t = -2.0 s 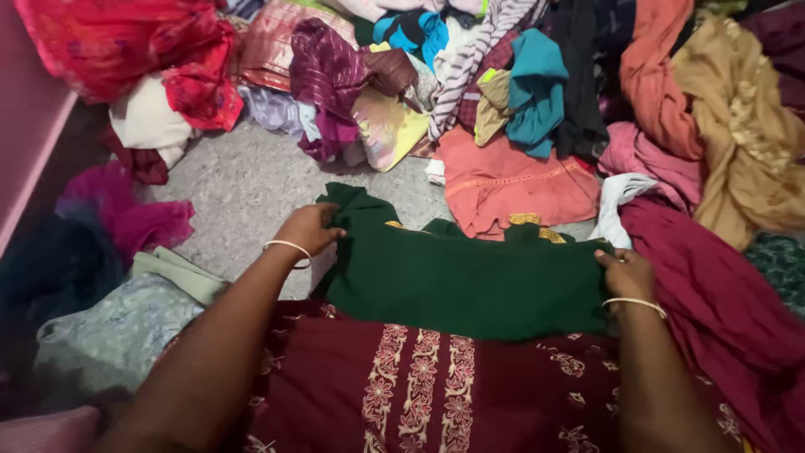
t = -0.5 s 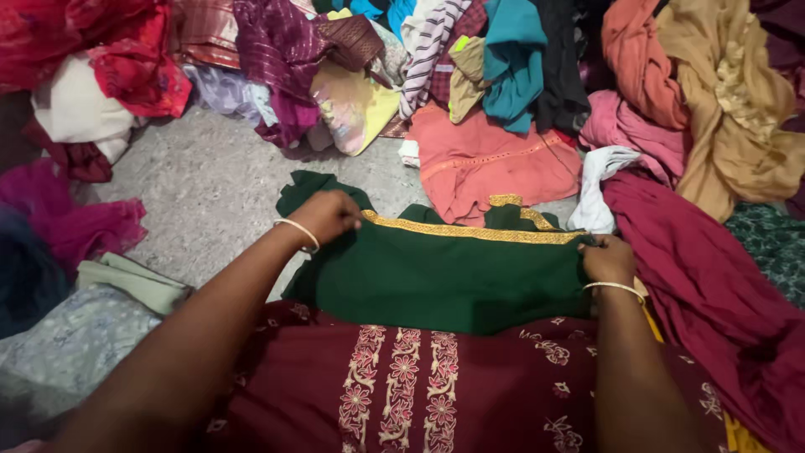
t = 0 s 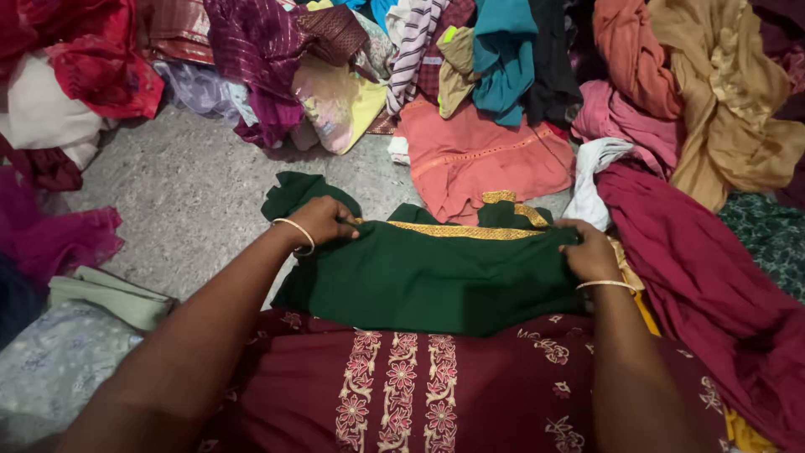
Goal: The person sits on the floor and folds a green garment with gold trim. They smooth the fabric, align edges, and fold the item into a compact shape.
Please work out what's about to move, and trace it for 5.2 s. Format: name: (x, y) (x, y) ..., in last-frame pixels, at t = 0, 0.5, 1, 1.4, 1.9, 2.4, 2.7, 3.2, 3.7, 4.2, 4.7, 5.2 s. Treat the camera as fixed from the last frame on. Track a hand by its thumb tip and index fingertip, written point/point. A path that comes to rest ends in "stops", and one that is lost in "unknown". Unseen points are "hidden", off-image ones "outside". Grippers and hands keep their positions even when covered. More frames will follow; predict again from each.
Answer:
green cloth with narrow gold trim: (430, 277) (434, 260) (432, 258) (429, 259) (463, 196) (419, 198) (430, 211) (422, 241) (373, 249) (363, 268) (364, 278) (363, 256)
left hand: (354, 236)/(352, 226) (329, 196)/(330, 191) (329, 196)/(337, 189) (333, 200)/(335, 192) (269, 150)/(276, 146) (253, 141)/(261, 125) (277, 229)/(294, 219) (280, 306)/(302, 280) (337, 264)/(338, 255) (343, 244)/(346, 241) (346, 250)/(349, 243) (318, 232)/(323, 229)
right hand: (559, 248)/(561, 225) (566, 231)/(568, 228) (579, 232)/(577, 229) (566, 229)/(571, 221) (650, 193)/(636, 187) (602, 171)/(599, 164) (590, 232)/(589, 221) (543, 250)/(552, 251) (388, 229)/(400, 201) (364, 223)/(389, 203) (363, 227)/(373, 203) (405, 235)/(415, 200)

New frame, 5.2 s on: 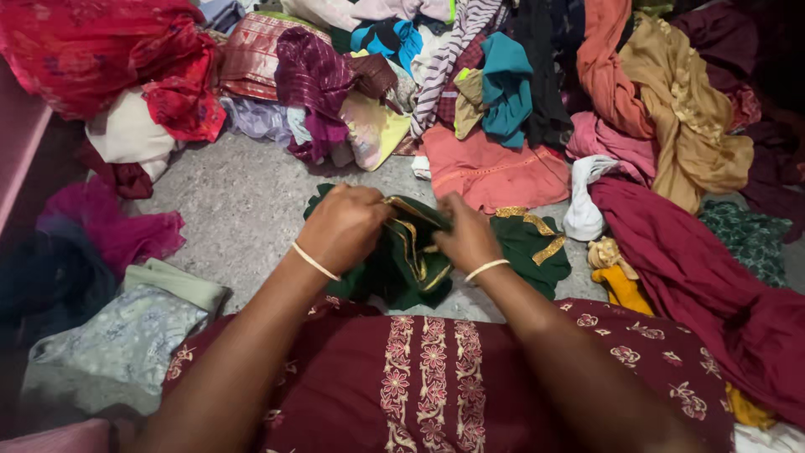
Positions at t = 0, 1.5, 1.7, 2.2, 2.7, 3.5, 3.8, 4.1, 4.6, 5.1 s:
green cloth with narrow gold trim: (405, 249) (470, 251) (473, 249) (454, 231) (453, 263) (452, 265) (447, 270) stops
left hand: (375, 224)/(379, 222) (389, 223)/(402, 204) (401, 219)/(420, 191) (392, 248)/(395, 241) (418, 296)/(419, 265) (418, 252)/(406, 218) (406, 242)/(399, 212) (404, 235)/(396, 217) (410, 238)/(408, 205) (409, 238)/(408, 229)
right hand: (437, 236)/(445, 207) (532, 226)/(543, 218) (535, 216)/(534, 180) (519, 256)/(507, 242) (468, 280)/(480, 261) (493, 249)/(498, 234) (487, 241)/(485, 217) (482, 239)/(484, 223) (487, 234)/(491, 223) (486, 245)/(493, 234)

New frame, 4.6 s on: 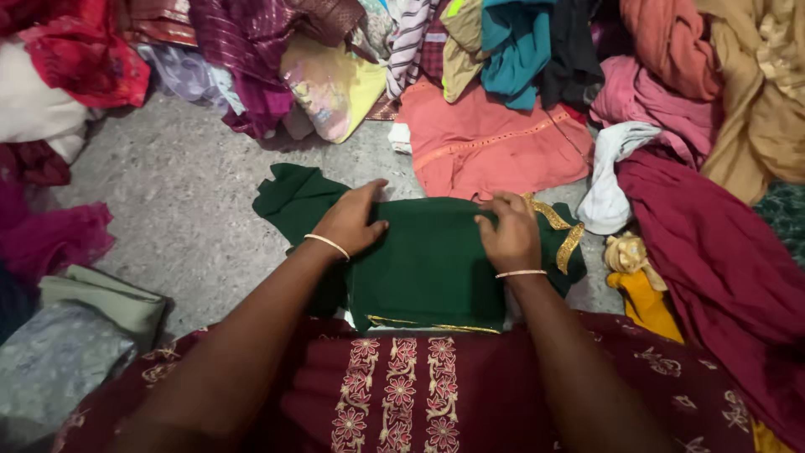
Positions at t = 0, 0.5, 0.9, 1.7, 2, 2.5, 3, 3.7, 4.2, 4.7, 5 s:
green cloth with narrow gold trim: (428, 264) (431, 264) (429, 255) (419, 268) (394, 265) (359, 267) (365, 269) (271, 203) (194, 227) (207, 225) (216, 231)
left hand: (383, 225)/(382, 184) (385, 223)/(384, 211) (384, 199)/(374, 190) (378, 269)/(388, 219) (376, 255)/(386, 227) (378, 225)/(356, 205) (373, 210)/(353, 206) (273, 213)/(287, 149) (187, 236)/(195, 192) (201, 230)/(195, 200) (216, 237)/(200, 227)
right hand: (477, 220)/(483, 206) (476, 232)/(486, 218) (487, 209)/(497, 205) (465, 271)/(468, 252) (418, 260)/(426, 235) (374, 269)/(382, 228) (381, 303)/(383, 270) (381, 294)/(388, 276) stops

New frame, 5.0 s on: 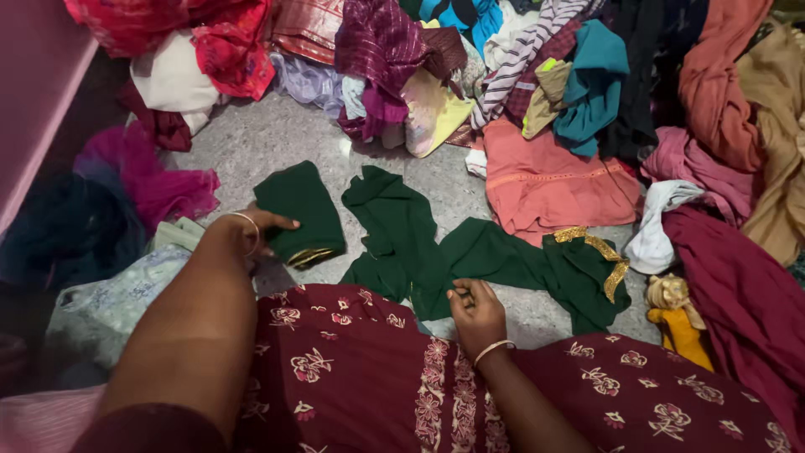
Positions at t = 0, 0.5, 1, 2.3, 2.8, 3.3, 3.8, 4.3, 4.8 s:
green cloth with narrow gold trim: (301, 215) (305, 216) (300, 212) (343, 249) stops
sheer green cloth with gold border: (465, 253) (465, 253) (465, 253) (531, 270) (540, 293) (522, 294) (519, 288) (512, 283) (502, 274)
left hand: (292, 222)/(275, 211) (294, 237)/(299, 241) (282, 227)/(275, 232) (482, 304)/(502, 283) (408, 206)/(413, 196) (474, 275)/(454, 260) (453, 240)/(448, 246) (427, 200)/(427, 193) (385, 161)/(382, 159)
right hand: (451, 293)/(456, 284) (453, 292)/(454, 288) (452, 293)/(456, 289) (577, 306)/(570, 300) (778, 337)/(760, 322) (627, 298)/(648, 279) (641, 301)/(662, 287) (642, 295)/(640, 277) (638, 292)/(648, 286)

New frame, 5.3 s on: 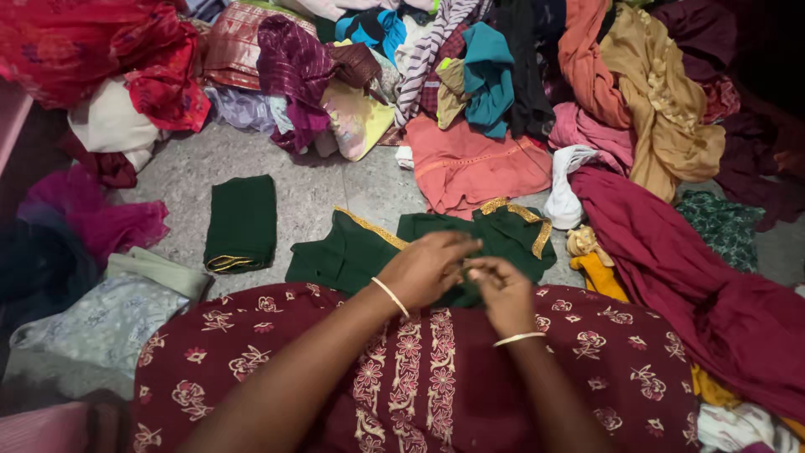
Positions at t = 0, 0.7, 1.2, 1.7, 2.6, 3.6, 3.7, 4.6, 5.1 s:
sheer green cloth with gold border: (421, 245) (421, 248) (397, 261) (414, 293) (415, 261) (429, 274) (432, 276) (421, 268) (411, 268)
left hand: (459, 277)/(474, 246) (323, 170)/(328, 158) (1, 212)/(8, 206) outside (353, 220)/(358, 221) (403, 267)/(415, 258) (413, 274)/(427, 250) (292, 189)/(303, 172) (327, 199)/(327, 196)
right hand: (476, 273)/(474, 264) (519, 264)/(517, 247) (745, 278)/(757, 259) unknown

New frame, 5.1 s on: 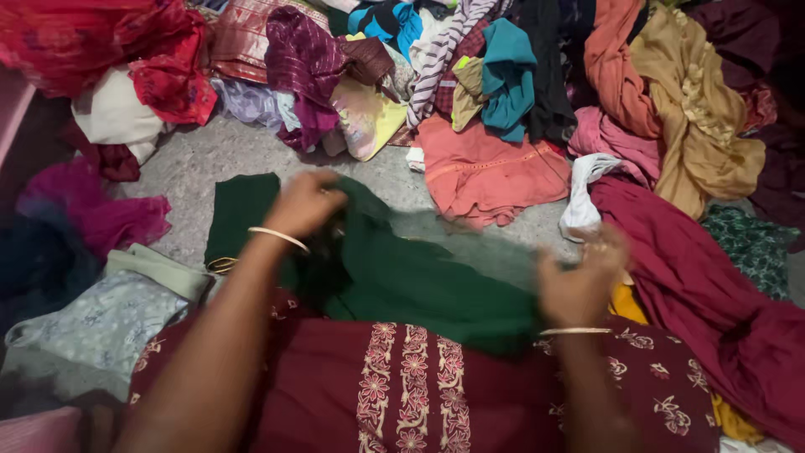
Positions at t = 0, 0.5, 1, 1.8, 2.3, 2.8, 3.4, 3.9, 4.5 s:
sheer green cloth with gold border: (428, 274) (430, 287) (429, 284) (439, 288) (439, 299) (432, 299) (431, 298) (412, 258) (389, 245)
left hand: (342, 197)/(342, 193) (399, 253)/(393, 244) (394, 234)/(400, 234) (410, 255)/(441, 235) (437, 284)/(441, 276) (440, 276)/(436, 267) (441, 270)/(443, 260) (318, 149)/(310, 147) (158, 110)/(146, 116)
right hand: (541, 253)/(565, 239) (461, 275)/(461, 268) (467, 267)/(479, 252) (485, 262)/(484, 259) (459, 270)/(460, 265) (451, 278)/(448, 269) (451, 278)/(448, 266) (517, 265)/(516, 242) (570, 282)/(567, 254)

